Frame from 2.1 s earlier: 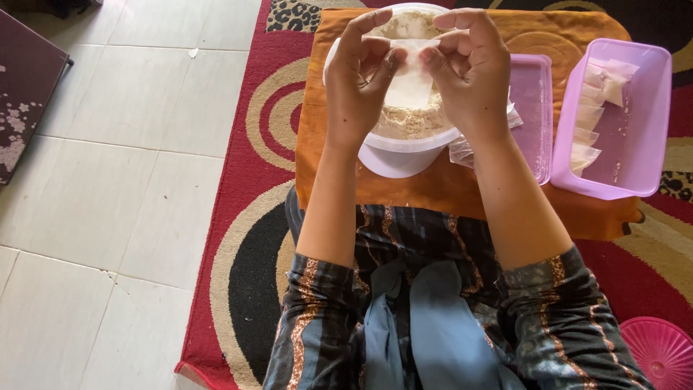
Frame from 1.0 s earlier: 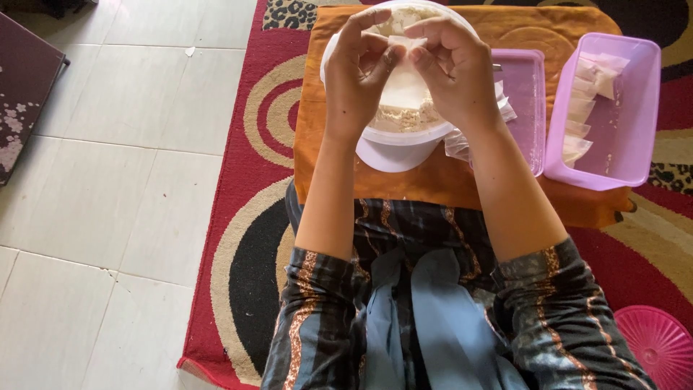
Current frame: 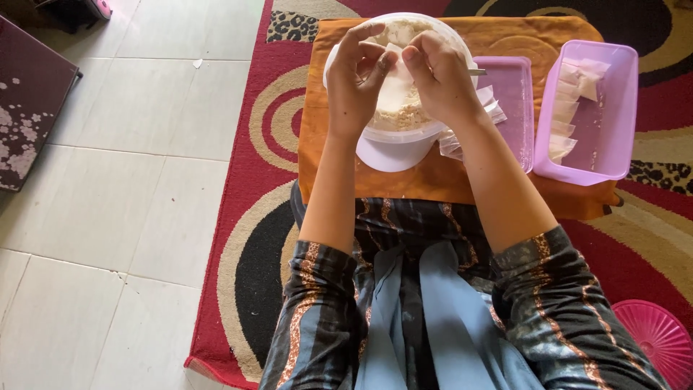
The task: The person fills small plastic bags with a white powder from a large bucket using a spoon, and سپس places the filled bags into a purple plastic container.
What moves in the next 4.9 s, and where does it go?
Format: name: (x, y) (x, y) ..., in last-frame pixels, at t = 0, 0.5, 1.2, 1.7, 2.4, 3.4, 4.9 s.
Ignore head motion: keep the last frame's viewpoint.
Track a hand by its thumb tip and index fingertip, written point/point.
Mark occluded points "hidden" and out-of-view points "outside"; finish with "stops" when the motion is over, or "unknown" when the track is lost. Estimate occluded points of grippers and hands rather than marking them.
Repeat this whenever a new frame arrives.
small clear zip bag: (394, 76) (388, 75) (406, 34) (396, 57) (404, 60) (404, 57) (373, 50)
metal spoon: (474, 71) (474, 71) (474, 71) (474, 71) (474, 71) (474, 71) (439, 48)
left hand: (394, 59)/(379, 26) (390, 56)/(377, 31) (424, 72)/(382, 14) (419, 71)/(399, 44) (423, 74)/(396, 46) (421, 72)/(396, 37) (404, 52)/(379, 49)
right hand: (406, 50)/(411, 63) (397, 63)/(399, 78) (445, 33)/(418, 46) (406, 55)/(398, 75) (417, 50)/(403, 67) (401, 73)/(400, 70) (449, 33)/(446, 40)

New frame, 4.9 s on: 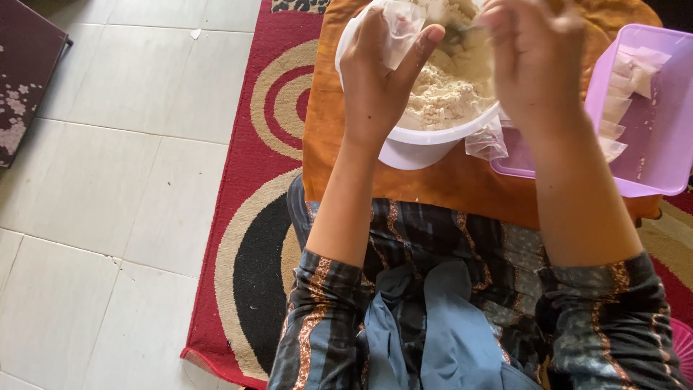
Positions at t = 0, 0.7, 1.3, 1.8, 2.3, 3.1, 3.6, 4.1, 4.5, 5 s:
small clear zip bag: (401, 30) (417, 39) (433, 52) (434, 55) (423, 42) (421, 45) (425, 48) (434, 55) (436, 56) (418, 49)
metal spoon: (479, 27) (501, 34) (509, 16) (515, 40) (479, 21) (497, 35) (490, 33) (483, 31) (498, 69) (496, 33)
left hand: (441, 34)/(408, 28) (456, 53)/(420, 39) (466, 74)/(431, 31) (468, 77)/(432, 61) (454, 54)/(424, 45) (455, 56)/(419, 58) (458, 61)/(424, 52) (466, 77)/(429, 27) (468, 77)/(437, 51) (453, 59)/(419, 7)
right hand: (495, 8)/(489, 17) outside/(531, 8) outside (605, 6)/outside (635, 23)/(584, 32) (560, 2)/(539, 6) unknown

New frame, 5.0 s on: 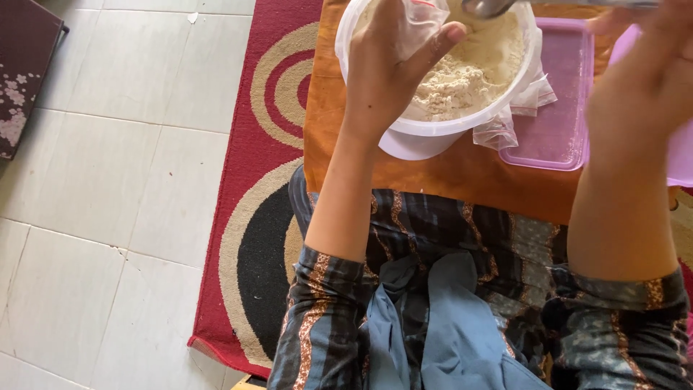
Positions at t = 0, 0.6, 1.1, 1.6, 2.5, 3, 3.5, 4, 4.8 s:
small clear zip bag: (420, 24) (417, 25) (415, 28) (440, 28) (423, 27) (423, 28) (428, 30) (440, 32) (417, 29)
metal spoon: (507, 3) (516, 15) (510, 13) (492, 2) (518, 11) (514, 17) (509, 14) (487, 7) (520, 14)
left hand: (458, 34)/outside (458, 32)/outside (455, 31)/outside (475, 50)/outside (468, 37)/outside (468, 38)/outside (468, 43)/outside (475, 54)/(433, 15) (461, 35)/outside
right hand: (673, 11)/(619, 7) outside outside outside outside outside outside outside/(632, 8) outside/(582, 5)

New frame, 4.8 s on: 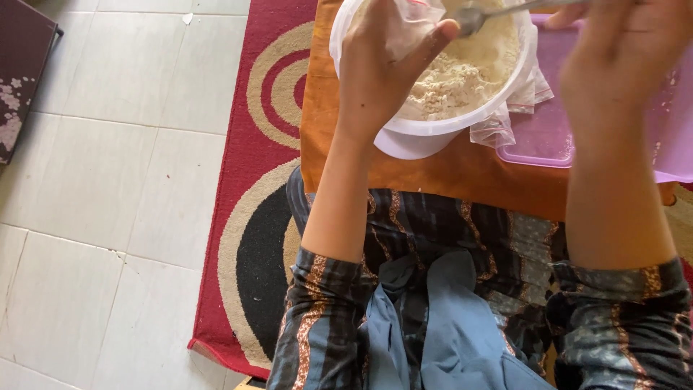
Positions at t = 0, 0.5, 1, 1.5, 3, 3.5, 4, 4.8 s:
small clear zip bag: (412, 25) (414, 25) (414, 26) (432, 32) (409, 30) (416, 30) (439, 38) (411, 30)
left hand: (455, 31)/outside (457, 29)/outside (456, 31)/outside (467, 47)/(427, 23) (448, 27)/outside (454, 33)/outside (469, 51)/(434, 31) (450, 28)/outside

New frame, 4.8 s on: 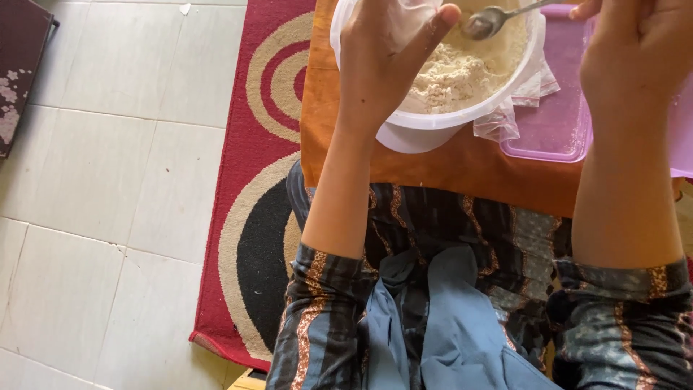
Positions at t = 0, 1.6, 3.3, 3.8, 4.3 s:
small clear zip bag: (412, 22) (442, 34) (417, 24) (445, 32) (449, 33)
metal spoon: (524, 10) (495, 5) hidden hidden (503, 9)
left hand: (451, 19)/outside (477, 54)/(440, 31) (454, 22)/outside (476, 54)/(439, 27) (479, 65)/(438, 29)
right hand: outside/(587, 13) outside/(652, 8) unknown

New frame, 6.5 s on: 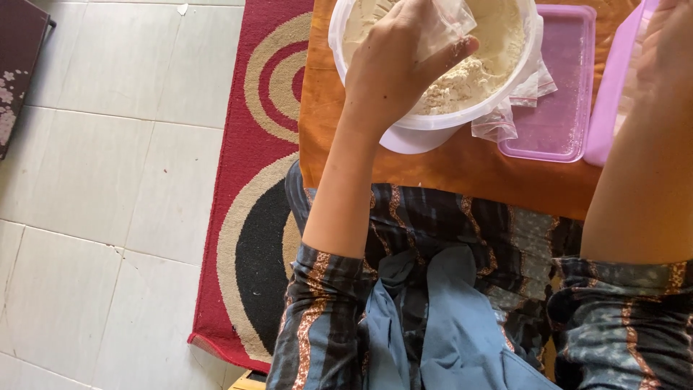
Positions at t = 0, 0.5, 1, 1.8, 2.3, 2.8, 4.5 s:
small clear zip bag: (444, 28) (446, 26) (418, 17) (426, 19) (446, 28) (449, 26) (437, 24)
metal spoon: hidden (543, 20) (540, 16) (540, 17) (516, 2) (544, 16) hidden
left hand: (473, 44)/(436, 3) (474, 44)/(436, 28) (460, 15)/outside (464, 22)/outside (475, 49)/(443, 7) (480, 50)/(441, 11) (468, 32)/outside

